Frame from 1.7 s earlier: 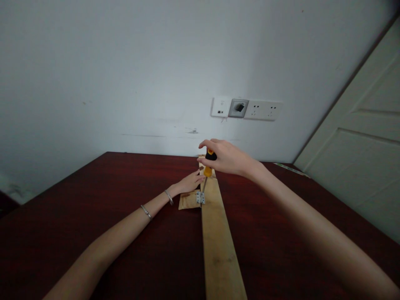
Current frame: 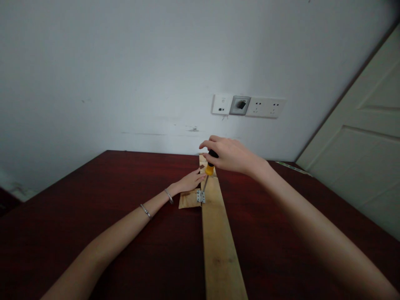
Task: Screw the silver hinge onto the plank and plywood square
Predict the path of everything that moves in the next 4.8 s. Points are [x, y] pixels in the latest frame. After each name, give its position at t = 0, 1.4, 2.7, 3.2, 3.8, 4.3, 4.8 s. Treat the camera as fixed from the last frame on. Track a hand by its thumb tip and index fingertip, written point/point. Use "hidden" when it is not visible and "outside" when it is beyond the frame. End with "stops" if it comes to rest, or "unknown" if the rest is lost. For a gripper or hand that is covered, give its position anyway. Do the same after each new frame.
yellow and black screwdriver: [210, 168] [210, 169] [209, 169] [207, 168] [216, 160] [225, 181] [220, 190]
right hand: [206, 155]/[201, 150] [205, 158]/[200, 146] [205, 159]/[199, 147] [201, 161]/[199, 143] [216, 150]/[210, 133] [218, 167]/[215, 160] [212, 178]/[209, 171]

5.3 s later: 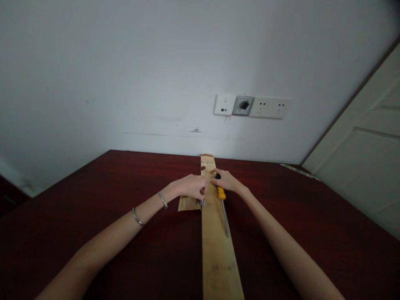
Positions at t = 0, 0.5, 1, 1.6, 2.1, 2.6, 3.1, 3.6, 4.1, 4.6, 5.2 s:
silver screw: hidden hidden hidden [204, 196] [204, 195] [204, 195] [204, 195] [204, 192] [206, 185] [148, 177] [116, 189]
left hand: [202, 197]/[202, 196] [202, 196]/[202, 194] [202, 196]/[202, 193] [202, 196]/[201, 194] [201, 193]/[201, 193] [203, 195]/[203, 195] [202, 194]/[204, 196] [203, 190]/[206, 191] [200, 186]/[204, 185] [148, 176]/[150, 178] [116, 187]/[117, 190]

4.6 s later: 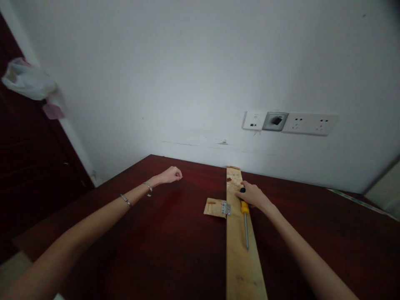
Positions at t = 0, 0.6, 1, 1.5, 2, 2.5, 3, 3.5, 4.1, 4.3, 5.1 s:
yellow and black screwdriver: [245, 208] [246, 208] [246, 208] [245, 207] [249, 193] [245, 181] [240, 186] [237, 188] [237, 188] [238, 188] [235, 183]
silver screw: [181, 178] [156, 184] [158, 184] stops
left hand: [179, 179]/[181, 180] [154, 184]/[154, 187] [158, 182]/[159, 184] [215, 203]/[221, 191] [218, 216]/[226, 197] [215, 221]/[224, 200] [214, 221]/[223, 202] stops
right hand: [238, 192]/[240, 185] [238, 192]/[240, 188] [237, 192]/[240, 187] [239, 199]/[242, 190] [245, 181]/[250, 169] [245, 175]/[258, 155] [238, 183]/[246, 161] [236, 185]/[243, 163] [236, 185]/[244, 162] [237, 185]/[244, 162] [229, 172]/[233, 161]

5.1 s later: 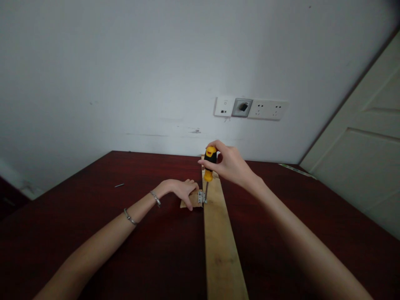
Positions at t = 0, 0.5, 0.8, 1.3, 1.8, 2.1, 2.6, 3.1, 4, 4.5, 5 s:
yellow and black screwdriver: [209, 172] [209, 174] [211, 173] [210, 175] [212, 174] [212, 175] [213, 176] [212, 176] [212, 175] [209, 174] [219, 167]
right hand: [202, 162]/[206, 151] [205, 161]/[198, 149] [204, 161]/[198, 149] [203, 164]/[202, 152] [206, 163]/[203, 154] [206, 163]/[204, 154] [206, 162]/[202, 153] [209, 164]/[203, 155] [206, 163]/[201, 151] [208, 166]/[202, 148] [221, 159]/[216, 136]

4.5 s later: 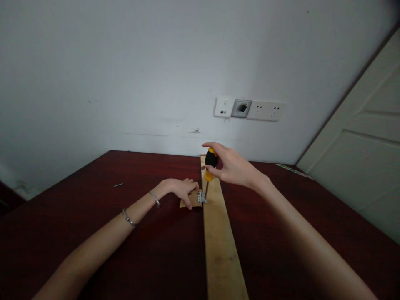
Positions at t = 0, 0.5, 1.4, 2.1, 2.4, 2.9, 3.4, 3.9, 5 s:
yellow and black screwdriver: [209, 173] [219, 167] [221, 195] stops
silver screw: [205, 199] [206, 199] hidden hidden hidden hidden hidden hidden [143, 174]
left hand: [191, 213]/[197, 193] [189, 212]/[197, 191] [204, 201]/[203, 201] [205, 202]/[203, 203] [205, 202]/[202, 203] [205, 200]/[203, 200] [202, 199]/[202, 200] [203, 201]/[203, 202] [142, 172]/[142, 173]
right hand: [208, 166]/[202, 148] [221, 159]/[217, 137] [213, 183]/[212, 173] [212, 186]/[212, 177] stops

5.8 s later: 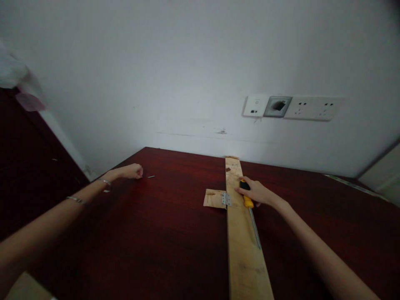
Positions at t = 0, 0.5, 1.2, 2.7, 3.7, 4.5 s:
yellow and black screwdriver: [248, 202] [247, 202] [249, 194] [231, 166] [231, 169] [232, 171]
silver screw: [139, 178] [141, 177] [147, 175] stops
left hand: [138, 178]/[139, 178] [184, 176]/[188, 166] [207, 215]/[214, 186] [215, 212]/[223, 194] stops
right hand: [236, 188]/[239, 179] [235, 191]/[239, 176] [241, 180]/[240, 168] [232, 162]/[237, 138] [232, 165]/[233, 142] [234, 167]/[234, 144]

